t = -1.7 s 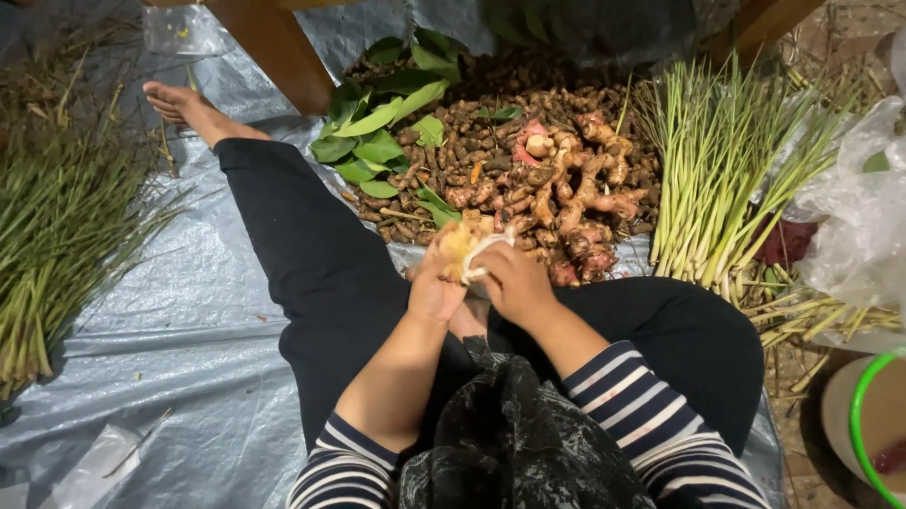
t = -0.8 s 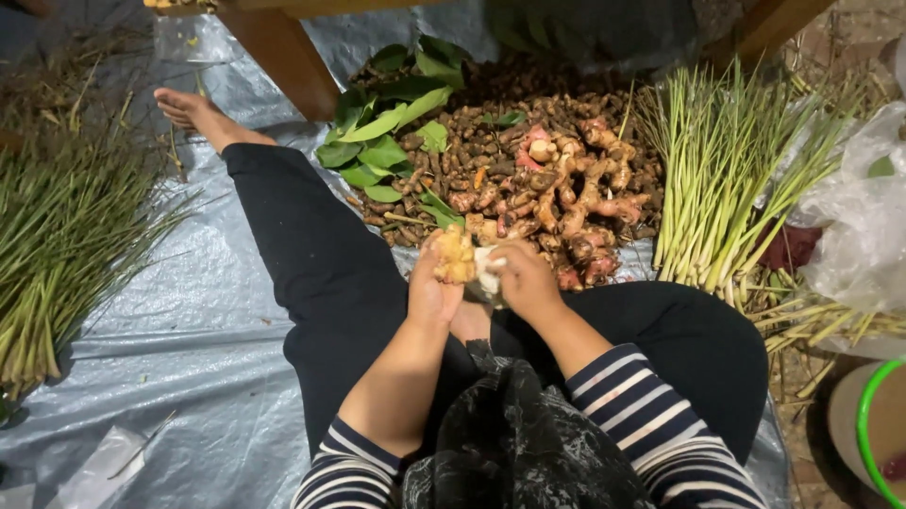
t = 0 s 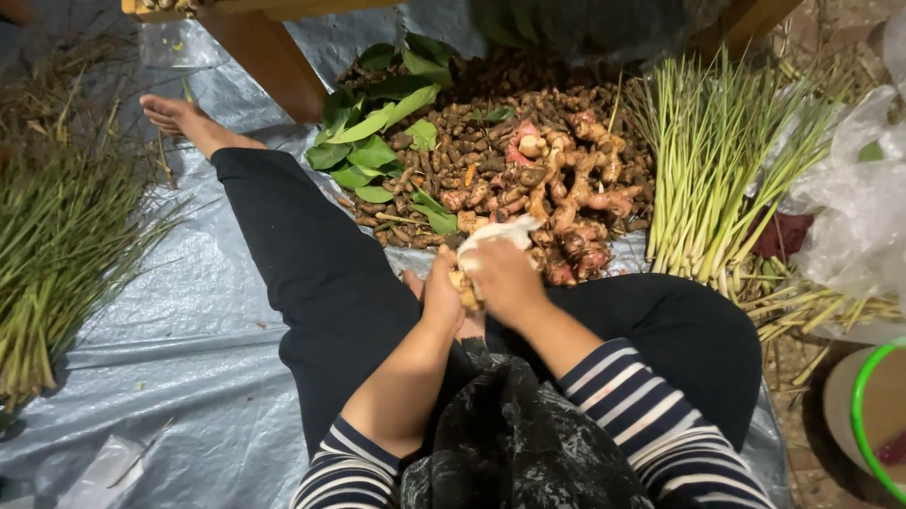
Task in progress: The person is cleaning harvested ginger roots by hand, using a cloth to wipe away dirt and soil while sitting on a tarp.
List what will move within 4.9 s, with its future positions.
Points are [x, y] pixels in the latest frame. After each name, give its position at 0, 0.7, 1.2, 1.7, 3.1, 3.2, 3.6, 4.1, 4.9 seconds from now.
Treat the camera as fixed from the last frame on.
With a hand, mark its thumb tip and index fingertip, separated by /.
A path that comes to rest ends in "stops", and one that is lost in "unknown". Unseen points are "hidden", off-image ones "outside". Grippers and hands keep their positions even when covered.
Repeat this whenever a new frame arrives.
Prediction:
small white cloth: [495, 239] [485, 252] [511, 269] [517, 279] [501, 288] [497, 292] [498, 287] [469, 263] [477, 265]
left hand: [440, 249]/[446, 263] [438, 254]/[454, 273] [440, 254]/[456, 272] [458, 257]/[470, 256] [447, 247]/[455, 236] [446, 247]/[453, 238] [450, 248]/[454, 241] [456, 253]/[472, 258] [444, 246]/[439, 264]
right hand: [482, 261]/[478, 255] [477, 268]/[482, 264] [504, 263]/[495, 253] [497, 276]/[495, 269] [487, 279]/[487, 276] [475, 293]/[479, 288] [481, 287]/[484, 286] [472, 282]/[453, 266] [484, 288]/[455, 278]

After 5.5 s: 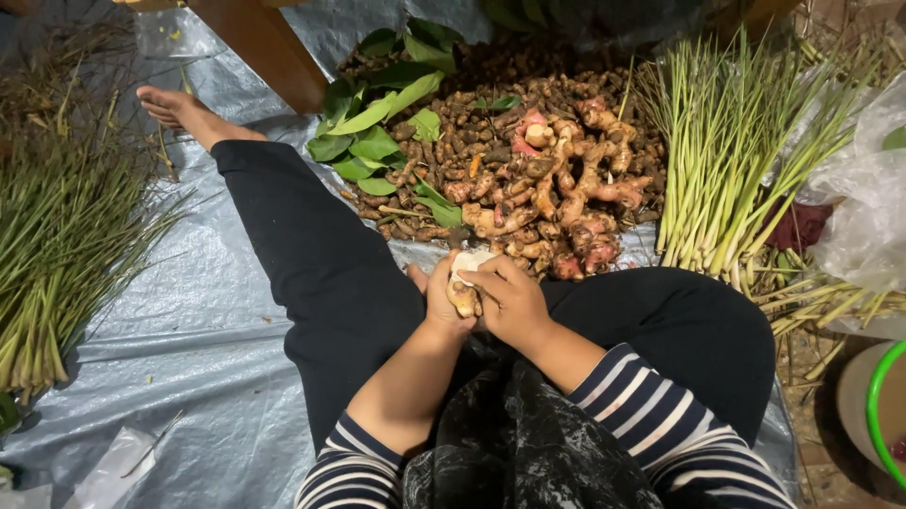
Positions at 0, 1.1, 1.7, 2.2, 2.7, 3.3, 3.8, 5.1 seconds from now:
pale yellow ginger root: [463, 293] [466, 282] [457, 262] [461, 265] [456, 259] [454, 263] [451, 248] [448, 256]
small white cloth: [471, 263] [483, 250] [492, 251] [487, 251] [485, 261] [488, 267] [477, 276] [464, 267]
left hand: [440, 249]/[440, 259] [460, 242]/[477, 239] [431, 240]/[459, 228] [442, 241]/[461, 229] [440, 242]/[453, 226] [439, 248]/[450, 227] [428, 234]/[446, 219] [428, 238]/[450, 228]
right hand: [482, 280]/[458, 275] [478, 272]/[467, 264] [502, 255]/[493, 247] [503, 252]/[484, 250] [493, 264]/[480, 261] [498, 257]/[489, 250] [483, 267]/[479, 262] [486, 267]/[466, 280]

